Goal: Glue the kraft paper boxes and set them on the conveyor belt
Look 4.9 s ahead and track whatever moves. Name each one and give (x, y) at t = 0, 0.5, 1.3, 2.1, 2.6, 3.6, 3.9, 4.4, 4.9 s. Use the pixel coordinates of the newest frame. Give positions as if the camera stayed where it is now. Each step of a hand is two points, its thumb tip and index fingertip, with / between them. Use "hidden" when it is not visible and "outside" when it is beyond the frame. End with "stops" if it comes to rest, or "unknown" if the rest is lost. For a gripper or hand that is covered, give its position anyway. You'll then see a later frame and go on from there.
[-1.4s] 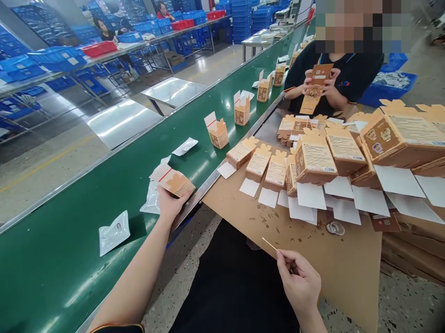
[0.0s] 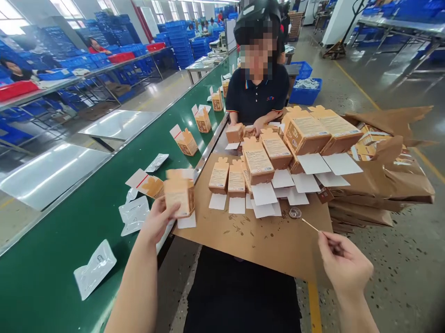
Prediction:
glue swab stick: (310, 226) (302, 217) (233, 237) (244, 244) (254, 242) (262, 242) (269, 240) (274, 243) (306, 230)
kraft paper box: (179, 195) (198, 215) (201, 219) (194, 233) (158, 229) (129, 223) (174, 167) stops
left hand: (181, 200)/(175, 197) (208, 223)/(200, 212) (215, 229)/(201, 216) (211, 239)/(199, 228) (188, 229)/(180, 221) (154, 223)/(129, 222) (149, 227)/(116, 228) (196, 152)/(189, 152) unknown
right hand: (320, 233)/(318, 237) (304, 218)/(307, 224) (238, 238)/(236, 248) (251, 247)/(249, 255) (260, 246)/(261, 251) (269, 247)/(269, 252) (276, 245)/(277, 249) (282, 250)/(283, 253) (314, 237)/(313, 241)

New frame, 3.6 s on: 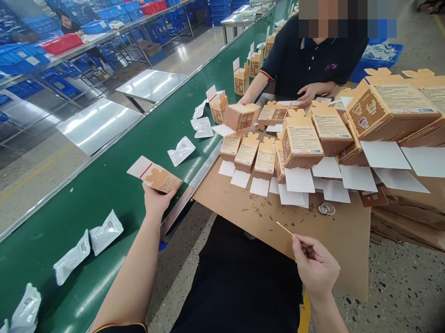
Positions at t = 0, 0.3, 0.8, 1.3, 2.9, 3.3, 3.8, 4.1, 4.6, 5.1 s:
glue swab stick: (285, 228) (294, 228) (302, 233) (344, 230) (259, 218) (279, 228) (283, 234) (275, 228) (278, 223) (325, 231)
kraft paper box: (160, 179) (210, 126) stops
kraft paper box: (240, 117) (240, 117) (240, 117) hidden (243, 189) (250, 204) (175, 198) (169, 183) (161, 165) (212, 138)
left hand: (178, 185)/(156, 179) (174, 187)/(146, 182) (227, 119)/(219, 119) unknown
right hand: (294, 235)/(290, 239) (302, 236)/(300, 239) (312, 243)/(308, 245) (356, 240)/(349, 243) (266, 221)/(261, 228) (287, 233)/(282, 239) (293, 240)/(288, 246) (285, 234)/(282, 239) (285, 228)/(284, 233) (334, 247)/(332, 250)

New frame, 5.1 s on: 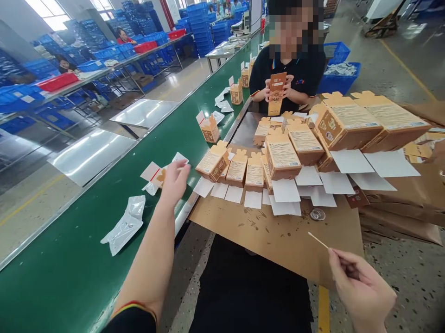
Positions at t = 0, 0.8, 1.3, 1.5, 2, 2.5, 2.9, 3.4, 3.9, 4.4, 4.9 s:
glue swab stick: (318, 240) (327, 222) (259, 239) (260, 239) (278, 244) (281, 250) (279, 239) (315, 250) (338, 244) (326, 221) (256, 242)
kraft paper box: (213, 161) (230, 214) (238, 209) (237, 210) (246, 224) (197, 211) (155, 200) (197, 154) stops
kraft paper box: hidden (240, 151) (240, 151) (240, 151) (240, 151) (240, 151) (240, 151) (240, 151) (241, 151) (238, 211) (238, 212)
left hand: (182, 176)/(177, 173) (238, 224)/(231, 211) (246, 219)/(234, 206) (246, 221)/(234, 207) (252, 234)/(239, 213) unknown
right hand: (328, 255)/(328, 259) (330, 219)/(332, 228) (266, 242)/(262, 250) (266, 240)/(262, 247) (288, 251)/(284, 258) (290, 256)/(287, 262) (288, 246)/(287, 251) (324, 259)/(323, 262) (351, 256)/(344, 257) (329, 220)/(331, 229) (263, 246)/(260, 254)

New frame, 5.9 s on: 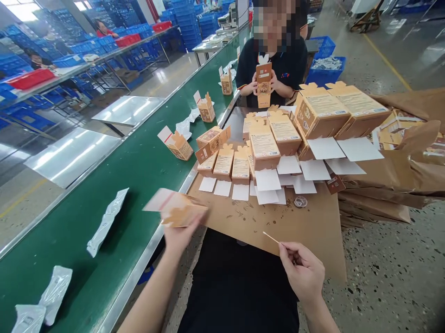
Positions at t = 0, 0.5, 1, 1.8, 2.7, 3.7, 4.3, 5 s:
glue swab stick: (271, 238) (267, 227) (278, 231) (308, 233) (308, 206) (237, 222) (255, 233) (258, 231)
kraft paper box: (182, 210) (210, 104) stops
kraft paper box: (212, 142) (212, 142) (208, 141) (176, 176) (194, 214) (209, 200) (220, 209) (155, 198)
left hand: (199, 213)/(186, 207) (145, 201)/(108, 203) (217, 146)/(199, 133) (187, 198)/(167, 182) (195, 214)/(190, 214) (218, 209)/(208, 198) (230, 221)/(213, 209) (179, 202)/(153, 199)
right hand: (280, 244)/(277, 250) (276, 233)/(276, 239) (287, 239)/(286, 244) (316, 242)/(315, 245) (312, 208)/(311, 214) (243, 224)/(239, 231) (264, 238)/(261, 246) (267, 237)/(265, 244)

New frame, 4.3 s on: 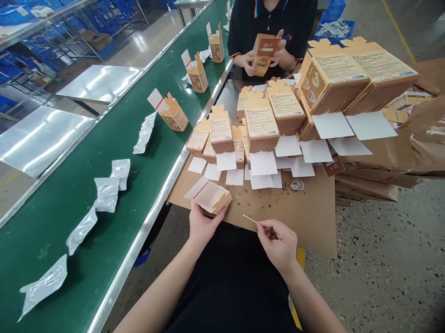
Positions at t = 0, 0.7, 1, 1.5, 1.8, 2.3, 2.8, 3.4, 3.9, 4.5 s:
glue swab stick: (250, 219) (254, 218) (250, 213) (281, 221) (284, 212) (311, 187) (304, 190) (235, 209) stops
kraft paper box: (212, 197) (125, 189) (118, 177) (184, 53) stops
kraft paper box: hidden (208, 121) (208, 121) (208, 121) (209, 119) (161, 158) (211, 186) (213, 188) stops
left hand: (224, 207)/(206, 196) (167, 191)/(136, 188) (157, 184)/(131, 179) (130, 172)/(102, 171) (202, 120)/(196, 124) (173, 167)/(174, 157) (217, 198)/(210, 185) (219, 201)/(211, 188) stops
right hand: (260, 224)/(257, 232) (263, 223)/(260, 230) (258, 218)/(257, 224) (287, 227)/(287, 231) (292, 222)/(290, 225) (318, 190)/(315, 197) (306, 196)/(303, 200) (242, 211)/(239, 218) (241, 213)/(238, 222) (240, 212)/(237, 222)

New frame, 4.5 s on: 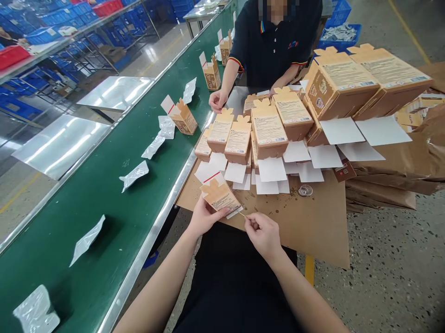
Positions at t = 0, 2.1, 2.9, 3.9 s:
glue swab stick: (243, 215) (296, 227) (313, 193) (265, 230)
kraft paper box: (221, 195) (184, 92) stops
kraft paper box: (220, 130) (212, 131) (222, 198) (234, 211)
left hand: (228, 208)/(218, 193) (219, 133)/(211, 137) (230, 207)/(220, 193) (243, 222)/(232, 205)
right hand: (247, 217)/(244, 226) (309, 238)/(302, 242) (319, 195)/(317, 202) (274, 234)/(271, 242)

